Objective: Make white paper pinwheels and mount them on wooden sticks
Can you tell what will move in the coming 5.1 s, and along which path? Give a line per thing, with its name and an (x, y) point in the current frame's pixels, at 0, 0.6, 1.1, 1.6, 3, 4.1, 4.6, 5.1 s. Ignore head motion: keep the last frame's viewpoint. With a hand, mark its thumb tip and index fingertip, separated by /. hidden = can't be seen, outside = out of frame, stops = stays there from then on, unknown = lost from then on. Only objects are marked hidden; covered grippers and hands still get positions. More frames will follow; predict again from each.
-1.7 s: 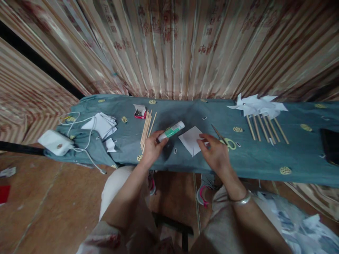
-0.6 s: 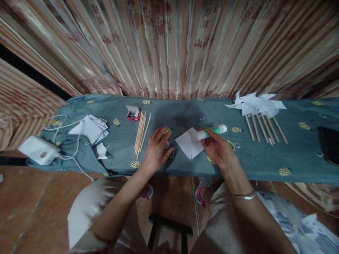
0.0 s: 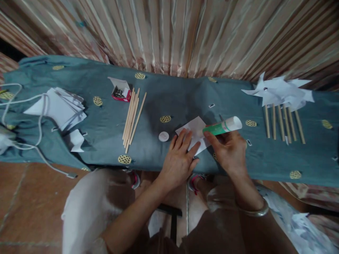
green and white glue stick: (221, 128) (213, 128) (210, 126) (208, 127) (212, 131) (206, 126) (208, 129) (212, 127)
right hand: (205, 133)/(210, 130) (198, 134)/(205, 133) (195, 134)/(201, 132) (194, 135)/(200, 132) (200, 140)/(204, 140) (195, 134)/(199, 133) (196, 139)/(200, 136) (199, 136)/(203, 133)

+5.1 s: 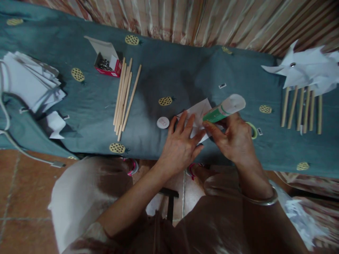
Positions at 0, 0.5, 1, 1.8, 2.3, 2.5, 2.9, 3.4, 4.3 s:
green and white glue stick: (222, 111) (219, 109) (214, 110) (261, 98) (258, 97) (251, 98) (235, 100) (212, 109) (206, 112)
white glue stick cap: (163, 123) (163, 123) (163, 123) (163, 123) (162, 123) (161, 124) (159, 120) (166, 115) (169, 118)
white pinwheel paper with diagonal cuts: (198, 119) (198, 119) (198, 119) (202, 122) (208, 128) (201, 129) stops
left hand: (202, 147)/(204, 132) (202, 147)/(204, 132) (202, 147)/(204, 133) (202, 146)/(204, 133) (194, 143)/(198, 123) (167, 128)/(163, 106) (162, 125)/(161, 114) (170, 126)/(163, 110) (174, 131)/(166, 113)
right hand: (205, 123)/(209, 119) (202, 120)/(207, 117) (199, 123)/(203, 120) (232, 106)/(236, 107) (276, 84)/(259, 94) (269, 85)/(254, 95) (253, 85)/(234, 96) (219, 103)/(215, 108) (208, 107)/(205, 112)

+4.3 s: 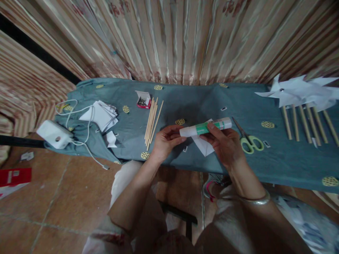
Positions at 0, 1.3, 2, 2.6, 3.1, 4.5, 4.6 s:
green and white glue stick: (210, 127) (180, 123) stops
white glue stick cap: (185, 132) (169, 131) stops
white pinwheel paper with diagonal cuts: (206, 140) (206, 140) (213, 134) (211, 139) stops
left hand: (188, 140)/(182, 129) (174, 132)/(171, 124) (203, 148)/(204, 147) (207, 154)/(209, 152) (208, 156)/(210, 153) (206, 157)/(212, 157) (207, 156)/(211, 156)
right hand: (209, 124)/(209, 127) (223, 133)/(220, 131) (226, 151)/(215, 141) (215, 153)/(213, 155) (214, 152)/(213, 154) stops

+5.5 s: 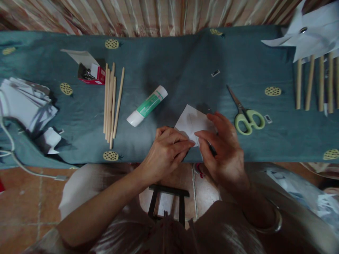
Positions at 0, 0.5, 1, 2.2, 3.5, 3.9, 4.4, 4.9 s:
white pinwheel paper with diagonal cuts: (191, 127) (191, 126) (194, 129) (190, 131) (191, 137) stops
left hand: (190, 148)/(196, 145) (190, 149)/(194, 147) (189, 149)/(193, 145) (184, 151)/(184, 150) (189, 164)/(192, 156) stops
right hand: (203, 141)/(194, 137) (198, 143)/(186, 137) (213, 135)/(209, 119) (215, 148)/(202, 141) (196, 145)/(196, 147) (196, 146)/(196, 148) (196, 145)/(194, 143) (200, 149)/(186, 144)

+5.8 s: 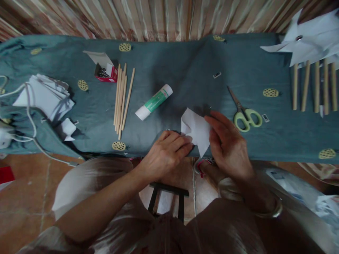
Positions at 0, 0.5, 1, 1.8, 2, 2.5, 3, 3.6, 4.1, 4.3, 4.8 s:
left hand: (188, 151)/(192, 146) (191, 153)/(190, 145) (188, 151)/(189, 148) (192, 158)/(200, 152) (192, 158)/(199, 152) (192, 157)/(200, 148) (193, 159)/(198, 152) (193, 156)/(199, 150) stops
right hand: (213, 134)/(204, 119) (213, 138)/(202, 131) (216, 146)/(203, 137) (202, 141)/(200, 145) (205, 140)/(201, 142) (204, 144)/(202, 148) (204, 140)/(203, 144) stops

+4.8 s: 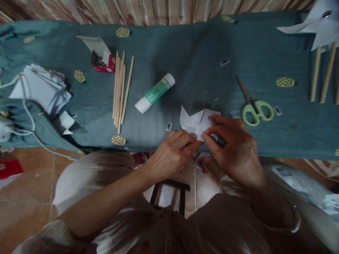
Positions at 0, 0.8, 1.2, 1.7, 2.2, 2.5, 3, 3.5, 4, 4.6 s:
white pinwheel paper with diagonal cuts: (198, 126) (198, 126) (198, 126) (198, 125) (198, 125) (199, 127) (197, 126) (198, 126) (200, 128) (204, 131)
left hand: (196, 151)/(202, 145) (197, 151)/(201, 145) (197, 151)/(201, 145) (196, 150)/(200, 146) (195, 150)/(199, 145) (193, 148)/(199, 142) (194, 144)/(195, 136) (193, 145)/(194, 141) (191, 148)/(192, 145) (191, 147)/(191, 144)
right hand: (205, 134)/(204, 138) (206, 142)/(196, 133) (206, 141)/(195, 132) (204, 140)/(192, 132) (204, 138)/(193, 131) (220, 126)/(214, 110) (218, 127)/(216, 118) (227, 129)/(220, 120) (217, 141)/(212, 138) (220, 143)/(214, 143)

